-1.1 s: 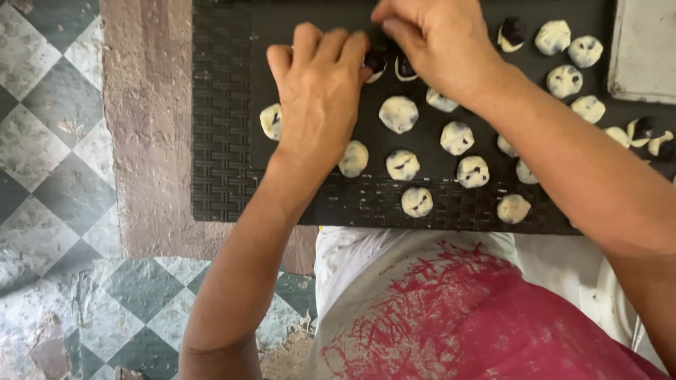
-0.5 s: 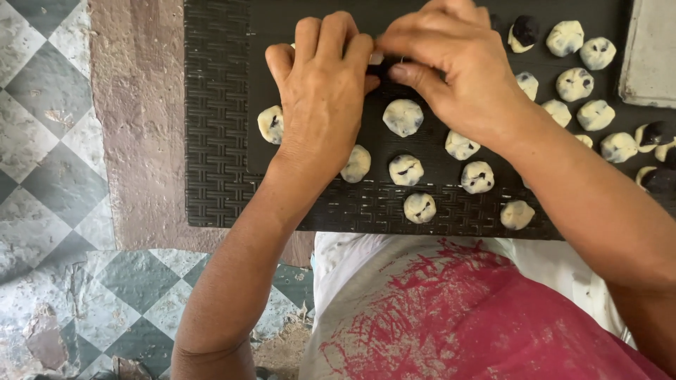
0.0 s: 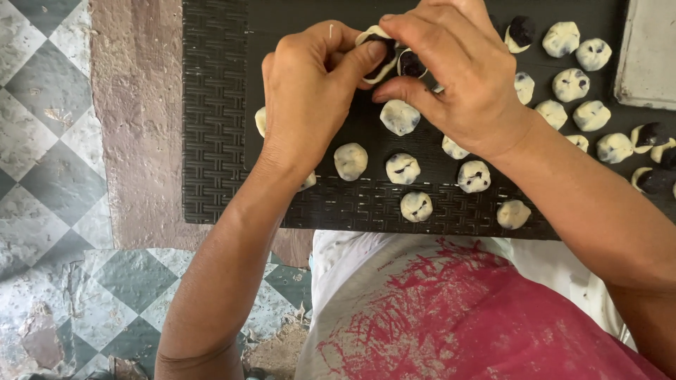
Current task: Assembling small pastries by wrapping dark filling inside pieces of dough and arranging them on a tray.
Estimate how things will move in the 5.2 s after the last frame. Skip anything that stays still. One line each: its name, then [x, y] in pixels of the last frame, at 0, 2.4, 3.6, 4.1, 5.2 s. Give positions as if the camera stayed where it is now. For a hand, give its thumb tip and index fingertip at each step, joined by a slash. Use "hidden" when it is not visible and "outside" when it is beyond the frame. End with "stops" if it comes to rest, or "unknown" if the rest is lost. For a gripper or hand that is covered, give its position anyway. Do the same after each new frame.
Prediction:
filled dough ball: [412, 64] [422, 64] [462, 45] [455, 61] [429, 51]
left hand: [379, 45]/[373, 60] [388, 39]/[402, 69] [492, 49]/[475, 72] [459, 47]/[465, 51] [415, 45]/[421, 49]
right hand: [368, 79]/[389, 28] [436, 33]/[424, 30] [452, 62]/[478, 33] [465, 64]/[475, 56] [426, 50]/[435, 54]

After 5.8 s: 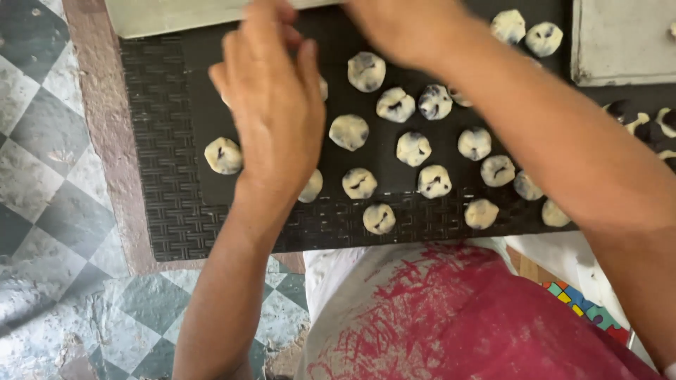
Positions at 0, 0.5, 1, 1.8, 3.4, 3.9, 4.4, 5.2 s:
filled dough ball: hidden [425, 44] [425, 42] [433, 31] [411, 59] stops
filled dough ball: hidden hidden hidden hidden hidden hidden [471, 43] [501, 10]
left hand: [310, 47]/[308, 20] [421, 55]/[422, 39] [406, 39]/[423, 36] [431, 13]/[432, 24] [354, 50]/outside unknown

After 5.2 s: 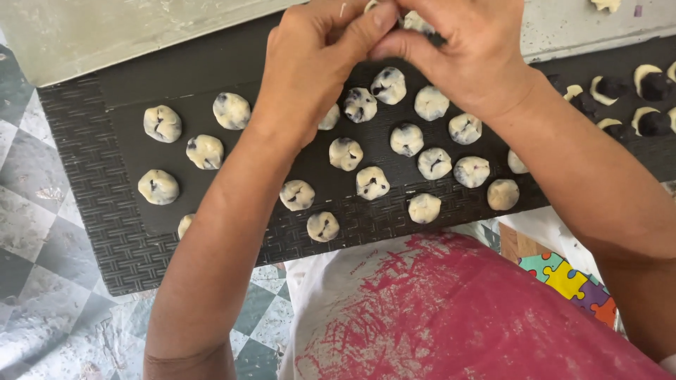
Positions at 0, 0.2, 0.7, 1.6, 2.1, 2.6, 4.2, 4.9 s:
large greased baking tray: [127, 32] [127, 32] [127, 32] [127, 32] [127, 32] [127, 32] outside outside
filled dough ball: [378, 13] [378, 31] [377, 34] [369, 51] [371, 48] [371, 48] [371, 48] [381, 32]
left hand: [389, 10]/[374, 54] [371, 1]/[374, 33] [372, 22]/[375, 21] [343, 39]/[352, 53] [253, 110]/[252, 77] [347, 207]/[353, 187] [28, 76]/[5, 52] [369, 10]/[342, 39]
right hand: [367, 29]/[384, 19] [375, 13]/[370, 12] [376, 40]/[389, 35] [362, 42]/[377, 36] unknown

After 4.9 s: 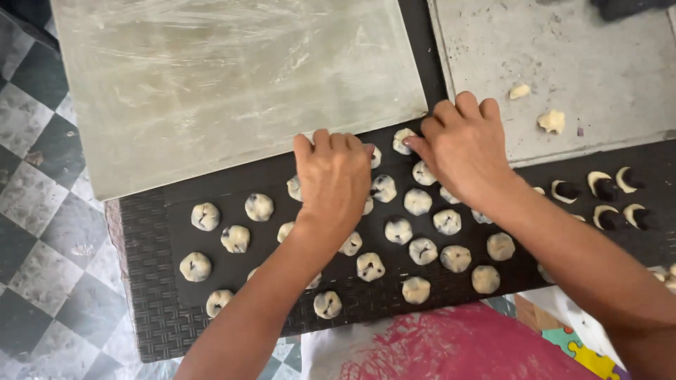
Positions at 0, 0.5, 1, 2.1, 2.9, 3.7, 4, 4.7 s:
filled dough ball: [297, 188] [297, 188] hidden hidden hidden [301, 186] [306, 187] [307, 111]
filled dough ball: [337, 172] [337, 172] [337, 172] [337, 172] [337, 172] [337, 172] [333, 178] [334, 115]
filled dough ball: [372, 156] [374, 111] [371, 111] [372, 103] [368, 99] [363, 106] stops
filled dough ball: [405, 140] [416, 107] [394, 89] [393, 97] [388, 96] [392, 100] stops
left hand: [363, 143]/[343, 163] [375, 114]/[366, 95] [373, 101]/[369, 89] [376, 113]/[376, 85] [366, 114]/[368, 74] [296, 183]/[285, 179] [301, 186]/[300, 179] [308, 119]/[297, 102]
right hand: [404, 136]/[429, 128] [404, 114]/[416, 102] [394, 82]/[400, 73] [395, 106]/[396, 78] [367, 147]/[387, 83] [335, 169]/[323, 131] [338, 182]/[338, 166] [334, 120]/[337, 101]

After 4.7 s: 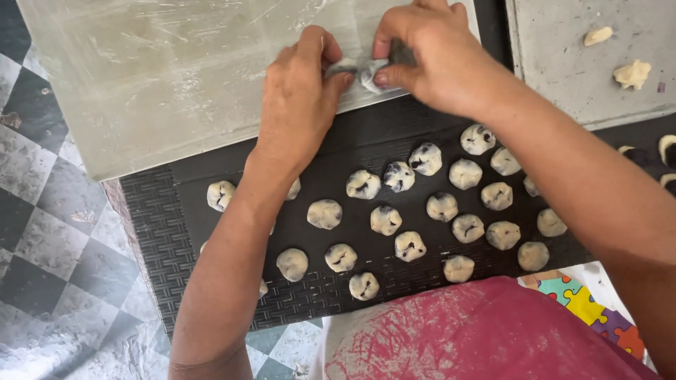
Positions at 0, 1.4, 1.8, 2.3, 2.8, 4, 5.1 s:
filled dough ball: [292, 188] [277, 202] [278, 202] [251, 85] [275, 100] [272, 102] hidden
filled dough ball: [374, 76] [377, 65] [384, 57] stops
filled dough ball: [324, 213] [324, 213] [321, 222] [309, 80] [308, 88] [302, 99] hidden
left hand: [345, 83]/[333, 61] [275, 188]/[260, 183] [279, 203]/[268, 200] [268, 99]/[238, 54] [285, 114]/[267, 87] [312, 112]/[292, 85] [179, 205]/[173, 191]
right hand: [374, 82]/[380, 58] [310, 166]/[322, 82] [319, 235]/[317, 220] [314, 84]/[299, 44] [302, 110]/[304, 73] [371, 109]/[391, 40] [229, 201]/[235, 108]

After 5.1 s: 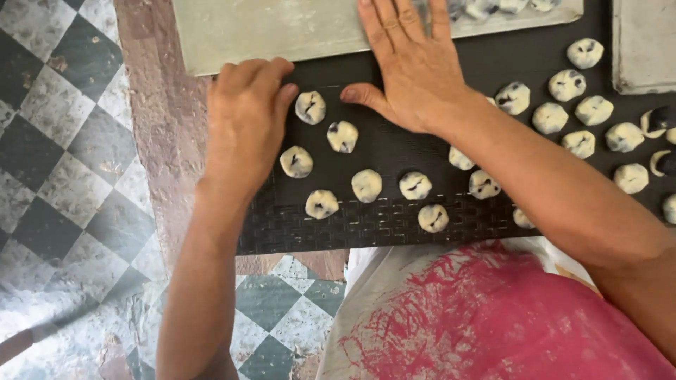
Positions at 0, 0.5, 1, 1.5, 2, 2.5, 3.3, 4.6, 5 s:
filled dough ball: [309, 107] [310, 102] [297, 2] [324, 26] [315, 18] [305, 21] [305, 21] [308, 21] [310, 27]
filled dough ball: [342, 136] [344, 140] [342, 7] [355, 20] [338, 8] [330, 9] [314, 11] hidden hidden
filled dough ball: [296, 161] [296, 161] [296, 161] [296, 161] [296, 161] [296, 161] [258, 87] [244, 34] [242, 38]
filled dough ball: [367, 186] [367, 186] [367, 186] [367, 186] [367, 186] [367, 186] [360, 164] [261, 11] [268, 20]
left hand: [289, 88]/[289, 71] [313, 100]/[306, 91] outside [314, 16]/outside [323, 40]/outside [259, 91]/[253, 53] [252, 86]/[237, 78] [227, 10]/outside [238, 28]/[216, 19]
right hand: [339, 90]/outside [339, 146]/[343, 129] outside [351, 3]/outside [316, 74]/outside [289, 87]/outside [351, 167]/[342, 152] [301, 87]/outside [270, 12]/outside

